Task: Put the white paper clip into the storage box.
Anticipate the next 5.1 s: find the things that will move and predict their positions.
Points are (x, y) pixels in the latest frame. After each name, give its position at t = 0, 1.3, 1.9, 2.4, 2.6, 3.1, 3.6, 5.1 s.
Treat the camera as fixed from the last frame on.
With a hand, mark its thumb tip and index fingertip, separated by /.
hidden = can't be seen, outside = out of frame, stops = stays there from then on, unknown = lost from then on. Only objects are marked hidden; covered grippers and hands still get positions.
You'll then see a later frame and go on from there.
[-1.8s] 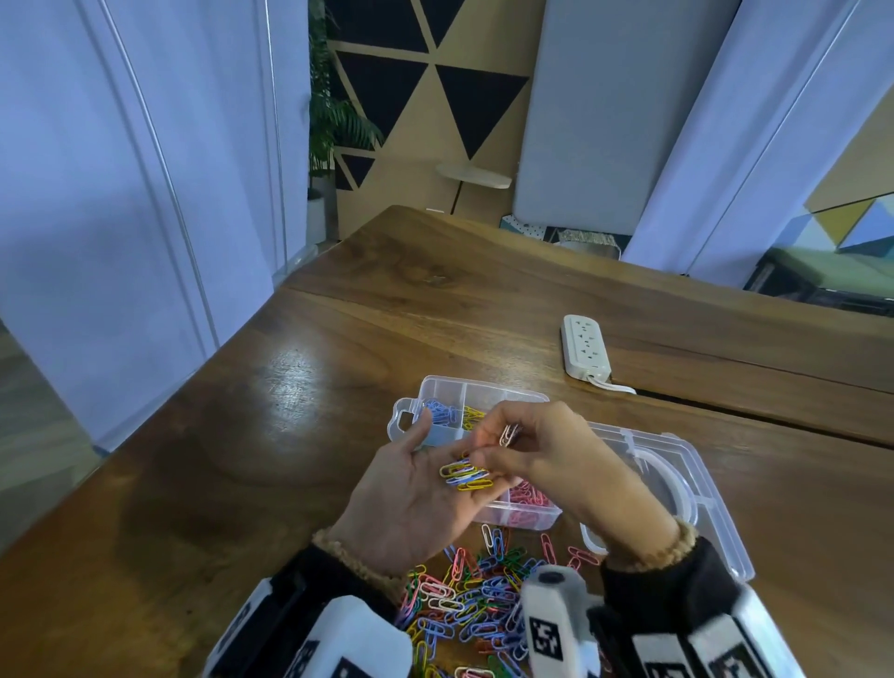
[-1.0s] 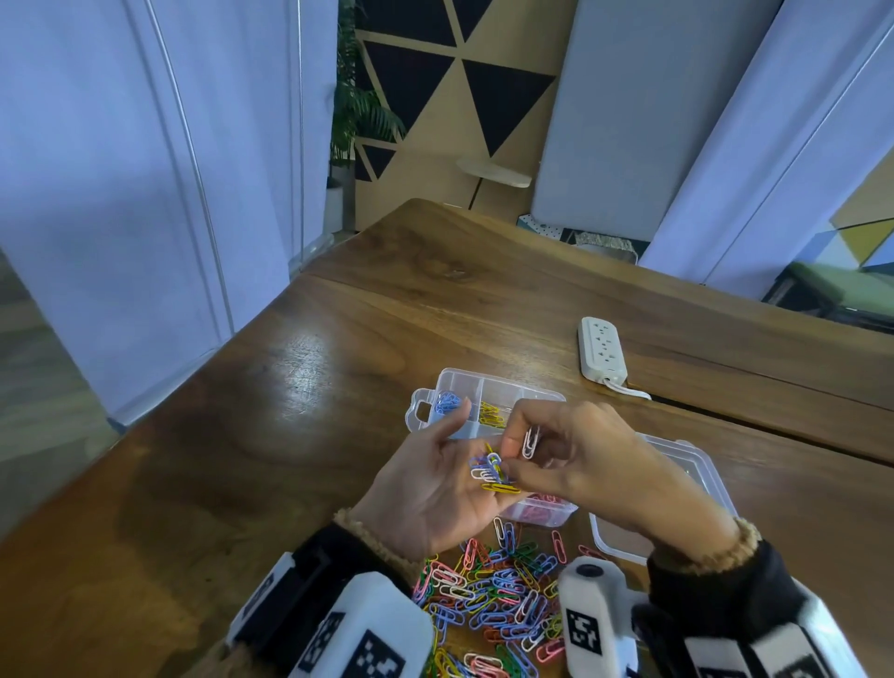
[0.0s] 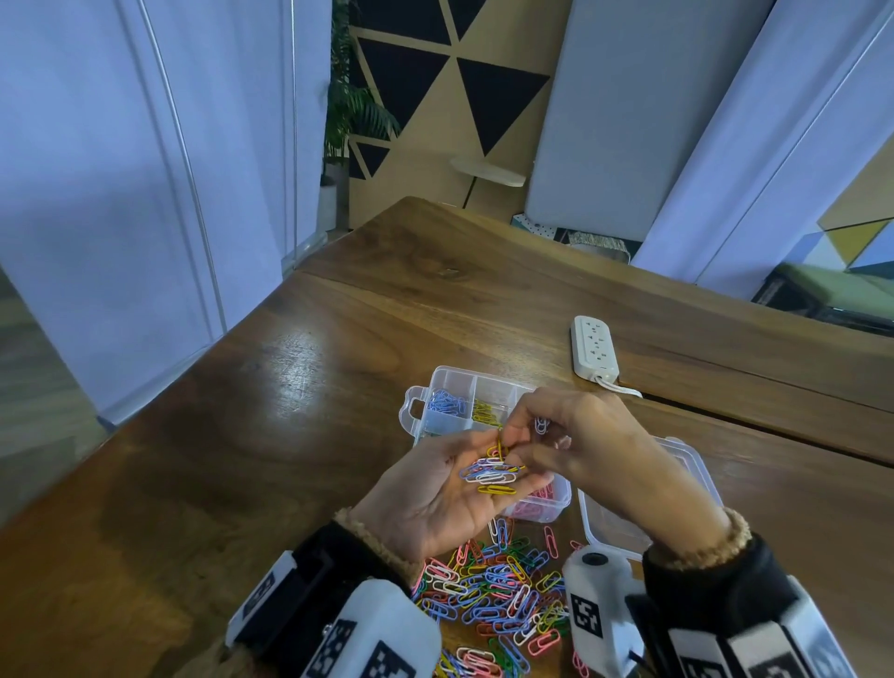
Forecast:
white paper clips: (541, 426) (539, 409) (528, 440) (519, 466) (548, 449) (545, 443) (552, 436) (558, 370)
small bunch of mixed-color paper clips: (492, 474) (503, 472) (494, 484) (493, 484) (496, 478) (493, 481) (497, 475) (416, 418)
left hand: (504, 432)/(541, 435) (500, 427)/(552, 440) (477, 419)/(550, 444) (507, 441)/(532, 442) (507, 435)/(534, 435) (505, 439)/(555, 439) (492, 419)/(554, 433) (408, 370)/(461, 393)
right hand: (505, 456)/(503, 443) (494, 436)/(509, 423) (506, 493)/(500, 493) (504, 491)/(500, 493) (508, 480)/(506, 480) (508, 463)/(508, 464) (516, 451)/(498, 445) (551, 376)/(554, 371)

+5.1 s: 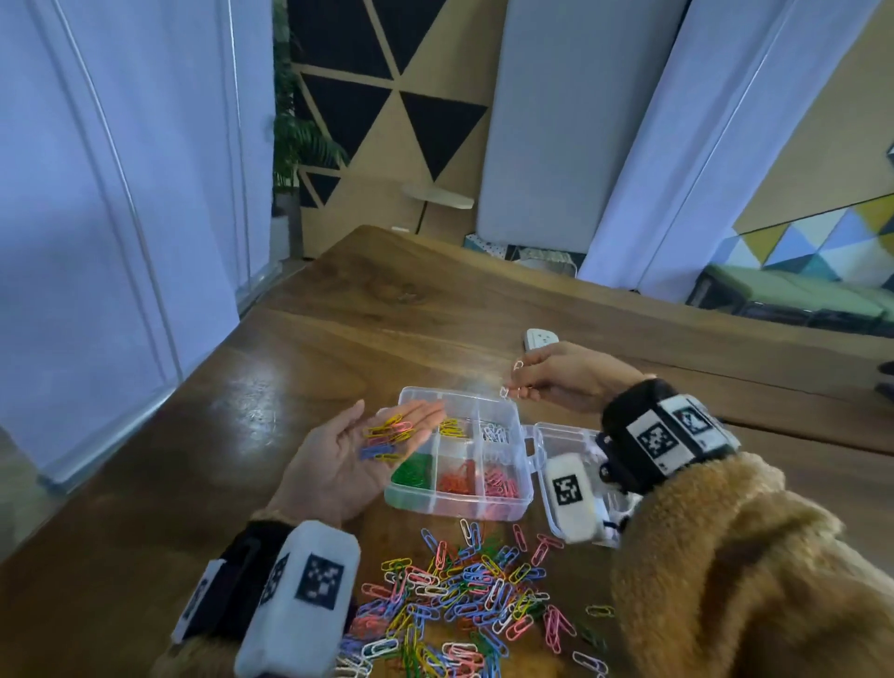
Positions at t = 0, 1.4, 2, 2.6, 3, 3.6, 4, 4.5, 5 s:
small bunch of mixed-color paper clips: (387, 438) (459, 472) (486, 464) (511, 457) (507, 456) (534, 478) (516, 465) (505, 466) (506, 469)
left hand: (377, 394)/(427, 411) (432, 407)/(489, 429) unknown
right hand: (506, 387)/(508, 382) (486, 429)/(476, 427) (514, 455)/(506, 451) (559, 436)/(554, 428) (540, 441)/(544, 437) (541, 443)/(538, 444) (561, 430)/(563, 430) (533, 447)/(540, 446) (515, 457)/(514, 458)

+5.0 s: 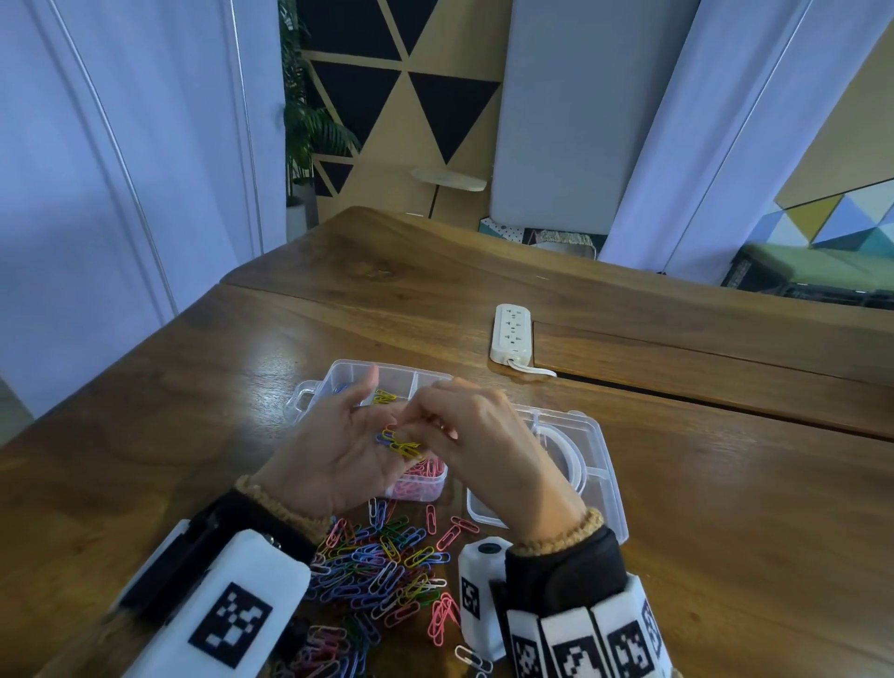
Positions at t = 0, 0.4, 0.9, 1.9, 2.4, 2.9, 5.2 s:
yellow paper clips: hidden hidden hidden (417, 415) (424, 404) (414, 412) (405, 356)
left hand: (387, 369)/(460, 422) (380, 365)/(439, 419) (390, 371)/(469, 403) (387, 372)/(456, 404) stops
right hand: (396, 427)/(401, 429) (409, 435)/(397, 425) (404, 427)/(402, 417) (406, 427)/(413, 413) (412, 418)/(418, 406) (409, 422)/(422, 413) (407, 362)/(410, 353)

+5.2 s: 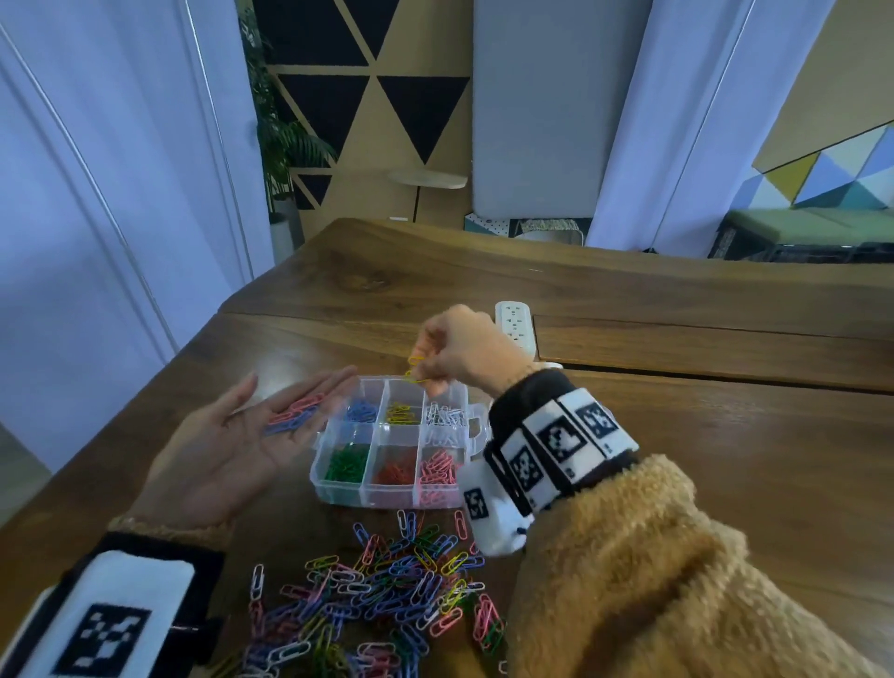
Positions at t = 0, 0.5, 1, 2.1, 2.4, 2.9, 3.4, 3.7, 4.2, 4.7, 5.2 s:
small bunch of mixed-color paper clips: hidden hidden (284, 432) (394, 447) (386, 458) (383, 453) (382, 453) (389, 457) (377, 467) (385, 458) (315, 430)
yellow paper clips: (415, 368) (401, 414) (401, 414) hidden hidden hidden hidden hidden hidden hidden hidden
red paper clip: hidden hidden hidden hidden hidden (384, 434) (382, 438) (392, 430) (371, 459) (421, 392) hidden

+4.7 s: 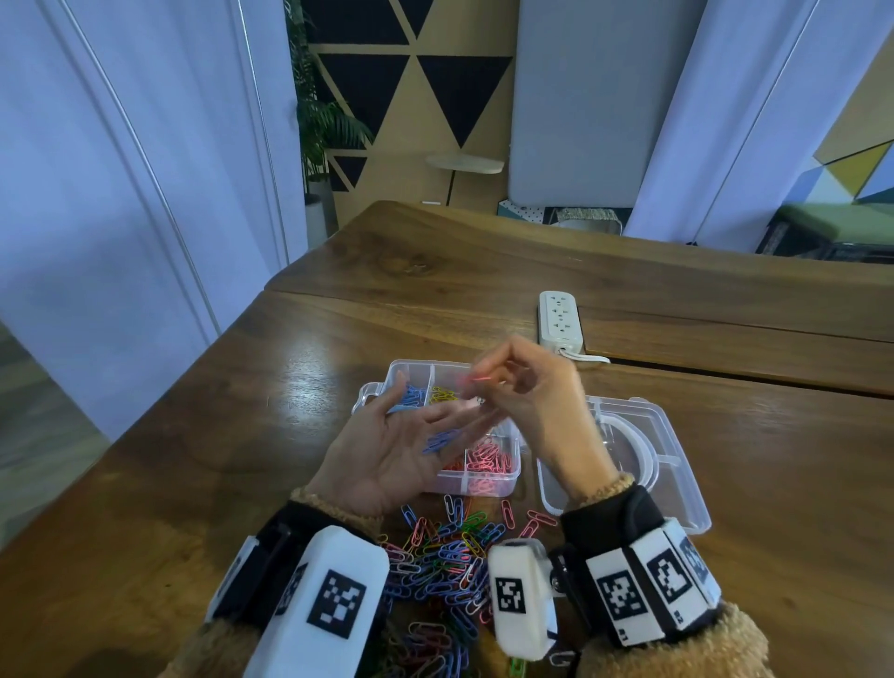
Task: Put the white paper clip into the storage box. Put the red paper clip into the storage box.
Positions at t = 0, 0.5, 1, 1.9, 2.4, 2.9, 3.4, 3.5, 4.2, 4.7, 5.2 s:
small bunch of mixed-color paper clips: (440, 442) (368, 410) (387, 370) hidden hidden hidden hidden hidden hidden hidden hidden
pile of colored paper clips: (447, 562) (447, 562) (447, 562) (447, 562) (447, 562) (449, 580) (442, 580) (467, 591) stops
handful of mixed-color paper clips: hidden hidden hidden hidden hidden hidden (426, 586) (422, 572) (474, 503) (453, 497) (456, 480)
white paper clip: hidden hidden hidden hidden hidden hidden hidden hidden (501, 484) (470, 473) (438, 494)
left hand: (410, 360)/(487, 399) (358, 363)/(401, 372) (399, 345)/(421, 348) (414, 588)/(400, 557) outside/(308, 562) outside/(410, 579) (422, 624)/(420, 555) (417, 589)/(421, 531) (426, 464)/(459, 458) (485, 462)/(499, 457) (469, 433)/(500, 438)
right hand: (463, 385)/(476, 380) (498, 429)/(484, 429) (500, 395)/(484, 399) (517, 580)/(512, 546) outside outside/(446, 579) (444, 619)/(438, 594) (470, 593)/(460, 572) (458, 510)/(451, 485) (454, 492)/(427, 486) (478, 453)/(435, 457)

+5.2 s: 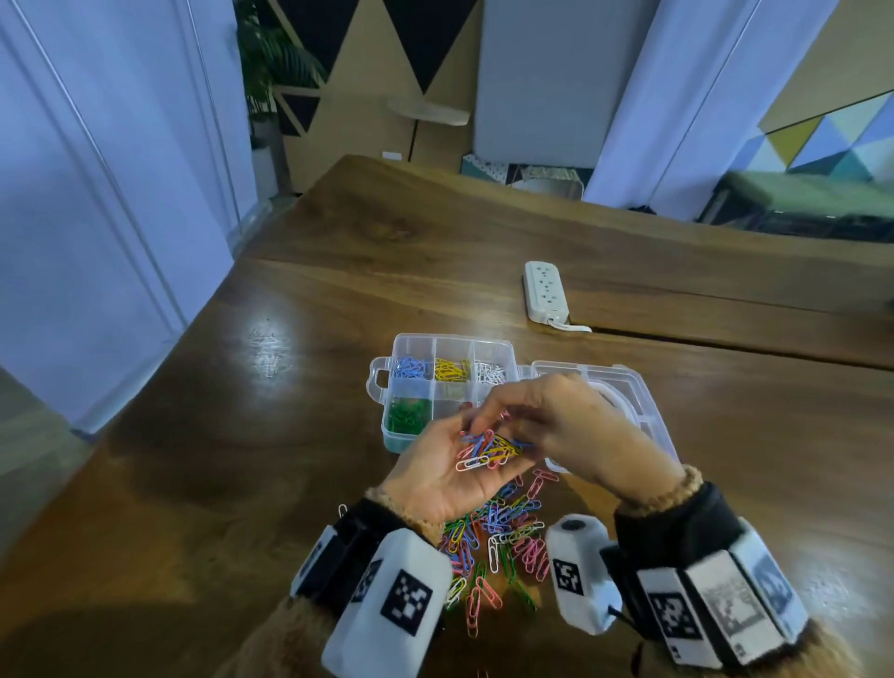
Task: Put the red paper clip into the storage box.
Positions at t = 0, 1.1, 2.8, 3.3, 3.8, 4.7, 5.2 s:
handful of mixed-color paper clips: (487, 450) (479, 454) hidden hidden (469, 452) (465, 461) (466, 463)
white paper clip: (472, 463) (466, 471) hidden hidden (493, 437) hidden hidden
right hand: (507, 426)/(470, 431) (486, 431)/(468, 387) (482, 465)/(465, 453) unknown

